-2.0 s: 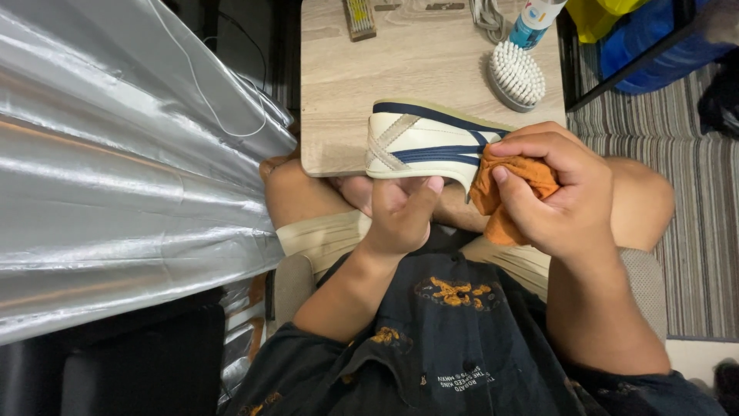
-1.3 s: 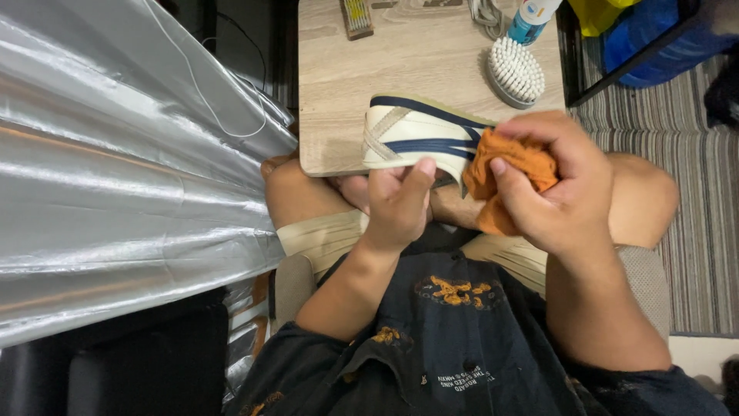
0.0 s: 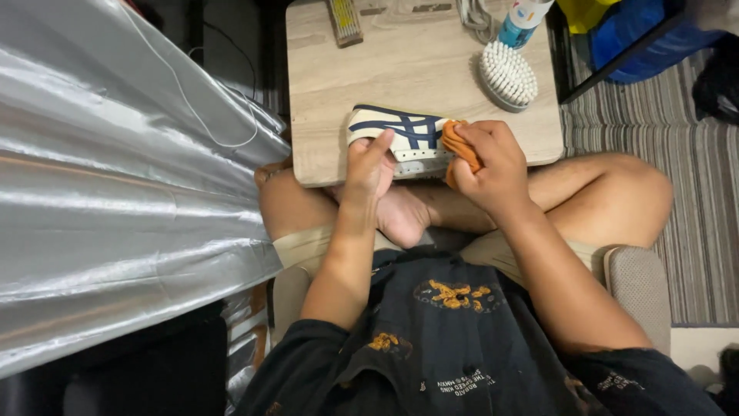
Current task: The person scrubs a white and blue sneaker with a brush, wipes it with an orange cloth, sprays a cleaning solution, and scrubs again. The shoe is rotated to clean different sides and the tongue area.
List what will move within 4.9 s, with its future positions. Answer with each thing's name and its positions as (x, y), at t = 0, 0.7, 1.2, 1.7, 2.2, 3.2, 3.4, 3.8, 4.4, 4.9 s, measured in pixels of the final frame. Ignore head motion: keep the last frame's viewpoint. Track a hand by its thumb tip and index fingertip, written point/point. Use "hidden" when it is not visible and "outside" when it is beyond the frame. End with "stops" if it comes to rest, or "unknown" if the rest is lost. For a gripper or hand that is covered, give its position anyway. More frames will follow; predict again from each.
white and blue sneaker: (413, 133) (427, 132) (426, 128) (414, 132) (415, 126) (413, 154) (414, 155) (413, 160) (403, 178) (411, 163)
orange cloth: (460, 148) (389, 150) (364, 148) (408, 169) (475, 183) (429, 241) (433, 240) (453, 190) (402, 142) (437, 106)
left hand: (390, 128)/(392, 120) (378, 148)/(398, 146) (365, 141)/(382, 143) (365, 124)/(378, 122) (376, 107)/(383, 104) (422, 118)/(414, 128) (420, 116)/(399, 134) (421, 118)/(391, 137) (402, 113)/(423, 121) (417, 106)/(408, 138)
right hand: (467, 152)/(457, 127) (396, 166)/(390, 156) (373, 160)/(365, 147) (418, 179)/(412, 167) (469, 168)/(471, 143) (417, 225)/(416, 201) (422, 225)/(420, 199) (460, 193)/(448, 170) (417, 162)/(399, 148) (454, 112)/(437, 102)

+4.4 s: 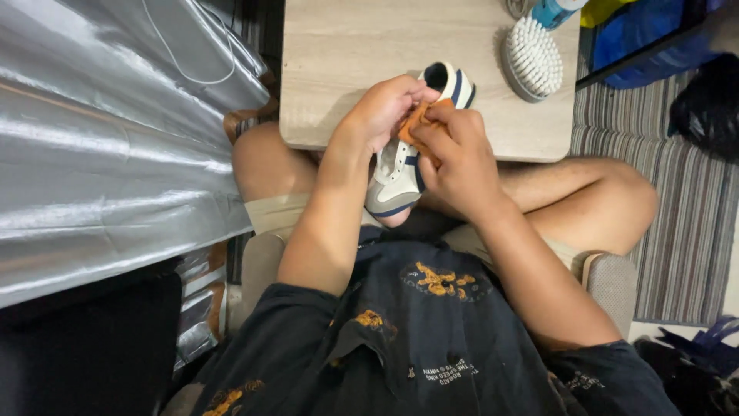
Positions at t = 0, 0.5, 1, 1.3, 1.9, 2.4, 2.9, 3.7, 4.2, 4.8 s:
white and blue sneaker: (406, 159) (422, 146) (421, 151) (421, 160) (464, 128) (446, 109) (424, 118) (403, 148) (408, 147) (400, 119)
orange cloth: (419, 121) (459, 84) (455, 76) (451, 125) (511, 136) (452, 151) (447, 97) (413, 97) (464, 184) (447, 102)
left hand: (420, 85)/(439, 98) (442, 82)/(423, 117) (439, 107)/(449, 111) (437, 115)/(449, 94) (457, 150)/(459, 111) (423, 121)/(435, 97) (403, 93)/(419, 82) (369, 77)/(395, 84) (426, 93)/(426, 97) (402, 80)/(417, 66)
right hand: (431, 147)/(415, 128) (477, 95)/(460, 79) (468, 99)/(452, 80) (463, 138)/(449, 130) (508, 144)/(514, 114) (444, 175)/(436, 160) (454, 117)/(444, 93) (416, 123)/(404, 105) (464, 172)/(459, 153) (464, 112)/(445, 86)

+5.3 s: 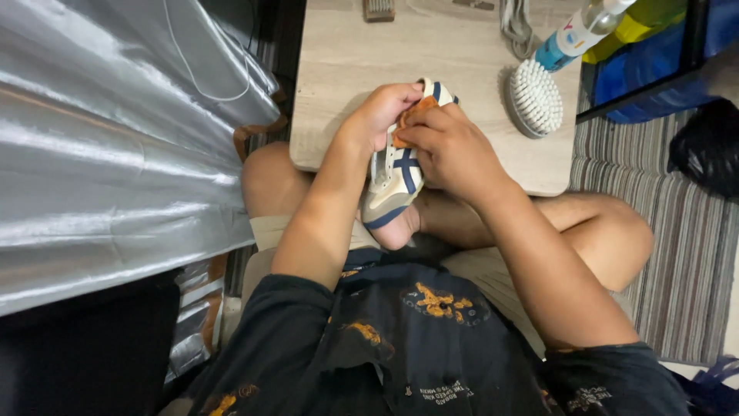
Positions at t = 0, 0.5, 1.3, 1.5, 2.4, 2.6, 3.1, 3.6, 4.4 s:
white and blue sneaker: (401, 162) (418, 148) (413, 150) (407, 155) (411, 152) (415, 145) (418, 148) (444, 106) (454, 108)
orange cloth: (417, 113) (446, 74) (421, 87) (423, 100) (419, 98) (435, 78) (507, 167) (488, 221) (500, 234)
left hand: (422, 90)/(420, 102) (417, 78)/(447, 96) (414, 107)/(434, 93) (403, 94)/(432, 89) (407, 82)/(433, 86) (415, 95)/(430, 95) (408, 125)/(440, 93) (424, 83)/(431, 12) (414, 115)/(438, 90)
right hand: (416, 141)/(397, 137) (465, 78)/(443, 64) (436, 88)/(422, 84) (430, 116)/(415, 114) (433, 92)/(411, 91) (451, 76)/(431, 69) (519, 133)/(522, 135) (501, 194)/(510, 171) (538, 205)/(567, 150)

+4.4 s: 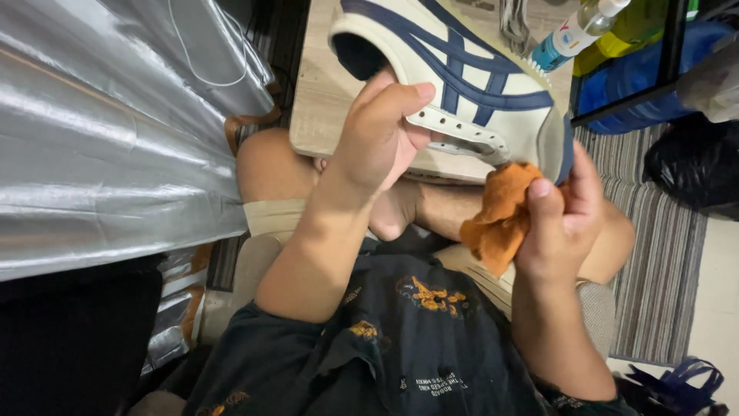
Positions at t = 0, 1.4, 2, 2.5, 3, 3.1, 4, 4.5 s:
white and blue sneaker: (468, 87) (455, 111) (454, 119) (458, 124) (453, 123) (453, 126) (445, 137) (438, 133)
orange cloth: (503, 215) (454, 166) (518, 119) (489, 143) (483, 142) (516, 119) (539, 107) (476, 167)
left hand: (431, 89)/(455, 67) (400, 128)/(488, 118) (409, 144)/(472, 107) (412, 150)/(477, 113) (411, 144)/(475, 108) (408, 138)/(473, 109) (447, 164)/(470, 121) (453, 173)/(463, 135)
right hand: (543, 184)/(569, 136) (455, 171)/(450, 146) (534, 130)/(529, 104) (483, 150)/(491, 139) (474, 155)/(475, 146) (512, 125)/(495, 125) (534, 109)/(537, 101) (466, 166)/(469, 150)

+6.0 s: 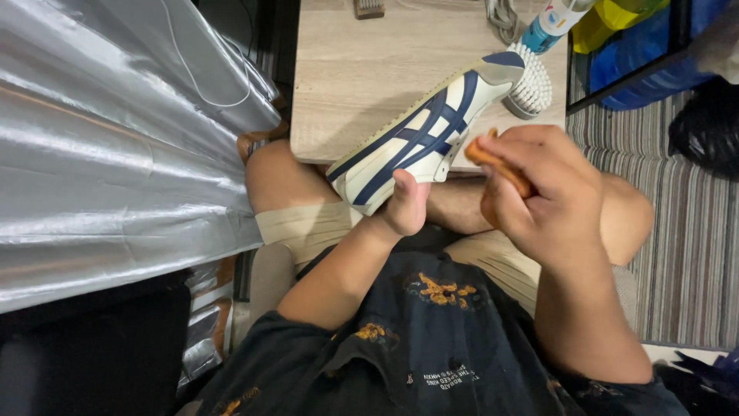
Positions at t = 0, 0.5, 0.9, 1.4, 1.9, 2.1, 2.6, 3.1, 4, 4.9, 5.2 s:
white and blue sneaker: (425, 132) (432, 139) (450, 144) (438, 143) (441, 145) (432, 141) (431, 141) (432, 143) (439, 143) (419, 136) (430, 142)
orange cloth: (494, 162) (436, 209) (516, 137) (521, 121) (496, 136) (443, 181) (449, 173) (466, 158) (460, 166) (483, 194) (470, 207)
left hand: (393, 186)/(466, 143) (380, 167)/(465, 127) (386, 164)/(469, 110) (374, 175)/(446, 114) (388, 166)/(464, 112) (377, 169)/(467, 136) (379, 166)/(456, 130) (394, 161)/(467, 128) (384, 168)/(468, 143) (457, 148)/(419, 158) (431, 99)/(428, 122)
right hand: (494, 163)/(484, 140) (446, 219)/(433, 212) (510, 153)/(505, 138) (526, 133)/(505, 123) (509, 145)/(495, 132) (448, 193)/(438, 184) (448, 186)/(442, 176) (469, 173)/(457, 164) (459, 176)/(444, 173) (456, 181)/(471, 133) (445, 173)/(449, 160)

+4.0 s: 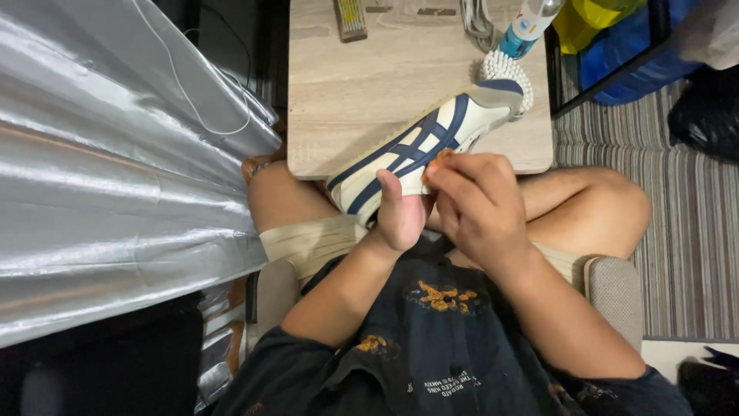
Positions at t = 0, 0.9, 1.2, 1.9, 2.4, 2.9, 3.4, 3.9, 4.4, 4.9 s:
white and blue sneaker: (421, 146) (403, 141) (417, 146) (407, 171) (409, 178) (410, 175) (404, 159) (404, 164) (415, 173) (416, 177)
orange cloth: (439, 164) (471, 191) (461, 206) (414, 139) (421, 149) (415, 152) (466, 123) (401, 138) (412, 91) (405, 160)
left hand: (371, 174)/(451, 144) (439, 149)/(407, 163) (413, 106)/(413, 128) (407, 101)/(424, 108) (416, 104)/(434, 120) (406, 101)/(432, 123) (426, 123)/(430, 109) (411, 99)/(424, 96) (409, 110)/(416, 108) (395, 100)/(425, 98)
right hand: (439, 174)/(424, 172) (444, 181)/(453, 134) (434, 175)/(437, 162) (415, 151)/(412, 142) (415, 166)/(408, 161) (413, 163)/(406, 159) (468, 113)/(469, 90) (410, 144)/(405, 137) (411, 110)/(406, 96) (409, 163)/(401, 158)

